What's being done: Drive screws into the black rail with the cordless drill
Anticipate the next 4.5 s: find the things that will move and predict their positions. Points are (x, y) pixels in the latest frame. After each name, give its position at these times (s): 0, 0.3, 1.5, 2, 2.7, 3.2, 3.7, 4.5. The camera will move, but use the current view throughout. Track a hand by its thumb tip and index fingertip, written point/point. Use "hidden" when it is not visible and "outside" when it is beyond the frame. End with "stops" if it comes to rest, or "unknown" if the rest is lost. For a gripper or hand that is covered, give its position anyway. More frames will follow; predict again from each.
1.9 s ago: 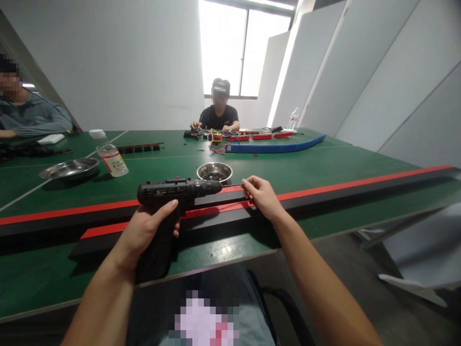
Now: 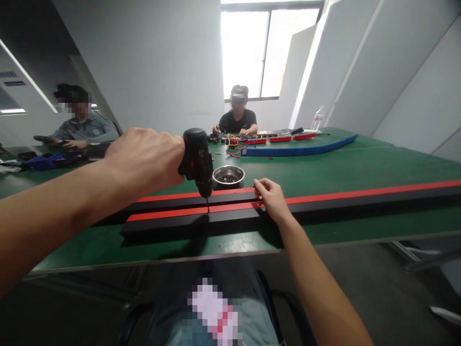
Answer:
black cordless drill: (193, 159) (192, 158) (164, 193) (160, 204) (149, 201) (149, 196) (86, 185) (66, 186)
long black rail with red strip: (243, 212) (243, 212) (255, 213) (241, 215) (240, 212) (241, 209) (237, 208) (237, 208)
left hand: (193, 167)/(176, 161) (191, 172)/(172, 161) (176, 203)/(168, 211) (171, 208)/(174, 216) (160, 204)/(162, 211) (159, 200)/(161, 206) (101, 191)/(104, 192) (75, 192)/(78, 193)
right hand: (255, 180)/(255, 189) (255, 180)/(256, 189) (304, 184)/(306, 186) (298, 186)/(300, 187) (284, 186)/(286, 188) (280, 185)/(282, 187) (264, 171)/(264, 173) (260, 180)/(261, 182)

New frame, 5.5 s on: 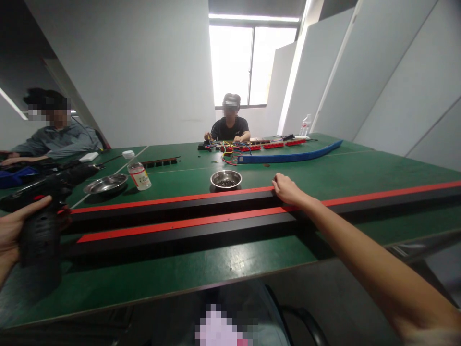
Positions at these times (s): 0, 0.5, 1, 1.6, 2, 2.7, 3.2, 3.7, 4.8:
black cordless drill: (100, 220) (134, 224) (180, 190) (187, 198) (182, 197) (181, 198) (181, 196) (181, 198) (185, 199)
right hand: (274, 183)/(274, 185) (304, 201)/(303, 201) (300, 202)/(299, 203) (304, 199)/(303, 199) (278, 188)/(279, 190) unknown

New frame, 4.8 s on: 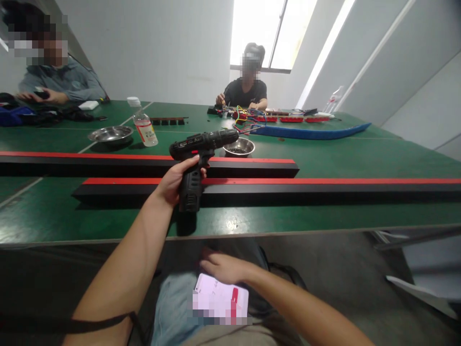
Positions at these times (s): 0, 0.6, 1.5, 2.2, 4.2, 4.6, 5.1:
black cordless drill: (197, 155) (200, 156) (202, 161) (203, 163) (223, 121) (234, 117) (202, 138)
small screw: hidden hidden (275, 151) (274, 154) (243, 180) (242, 180) hidden
left hand: (198, 157)/(205, 159) (204, 160)/(209, 163) (210, 168)/(210, 173) (212, 171)/(211, 179) (218, 132)/(206, 118) (231, 122)/(215, 114) unknown

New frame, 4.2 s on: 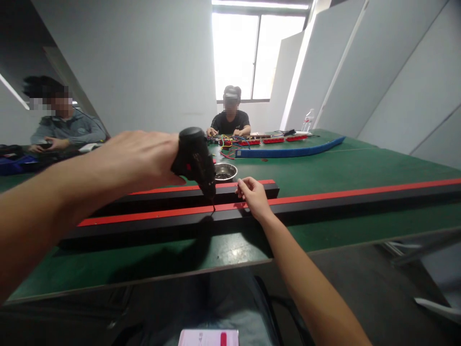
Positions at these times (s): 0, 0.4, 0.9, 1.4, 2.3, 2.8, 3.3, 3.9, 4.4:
black cordless drill: (191, 160) (200, 155) (172, 176) (142, 197) (170, 189) (172, 187) (171, 189) (175, 193) (180, 198)
long black rail with red strip: (236, 213) (236, 213) (236, 213) (237, 213) (209, 222) stops
left hand: (185, 170)/(176, 158) (196, 160)/(183, 154) unknown
right hand: (237, 179)/(240, 188) (237, 179)/(239, 188) (269, 169)/(269, 174) (290, 189)/(289, 192) (225, 169)/(227, 172) unknown

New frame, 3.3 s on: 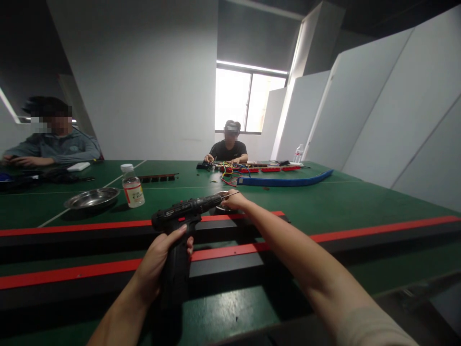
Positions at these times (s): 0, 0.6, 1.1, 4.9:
black cordless drill: (181, 222) (187, 229) (193, 235) hidden
left hand: (189, 229)/(189, 236) (197, 236)/(196, 246) (204, 243)/(199, 249) unknown

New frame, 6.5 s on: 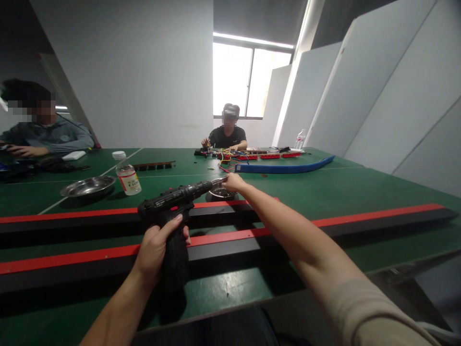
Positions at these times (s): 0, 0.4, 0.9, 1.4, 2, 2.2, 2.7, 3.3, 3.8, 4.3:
black cordless drill: (170, 211) (170, 211) (171, 211) (173, 212) (183, 220) (186, 222) (187, 224) (186, 226) (178, 222) (235, 179)
small screw: hidden hidden hidden hidden (258, 207) (260, 207) (266, 207) (264, 210) (253, 237) (260, 238)
left hand: (184, 217)/(187, 229) (185, 216)/(188, 229) (186, 217)/(188, 228) (188, 218)/(189, 231) (197, 229)/(193, 238) (198, 232)/(195, 237) (199, 234)/(195, 238) (198, 236)/(195, 238) (186, 236)/(179, 235) (234, 187)/(222, 170)
right hand: (224, 188)/(225, 188) (223, 196)/(219, 193) (221, 190)/(223, 192) (225, 188)/(224, 192) (258, 208)/(260, 218) (261, 207)/(265, 220) (268, 205)/(269, 216) (266, 206)/(267, 218) (263, 207)/(262, 212) (265, 206)/(262, 212)

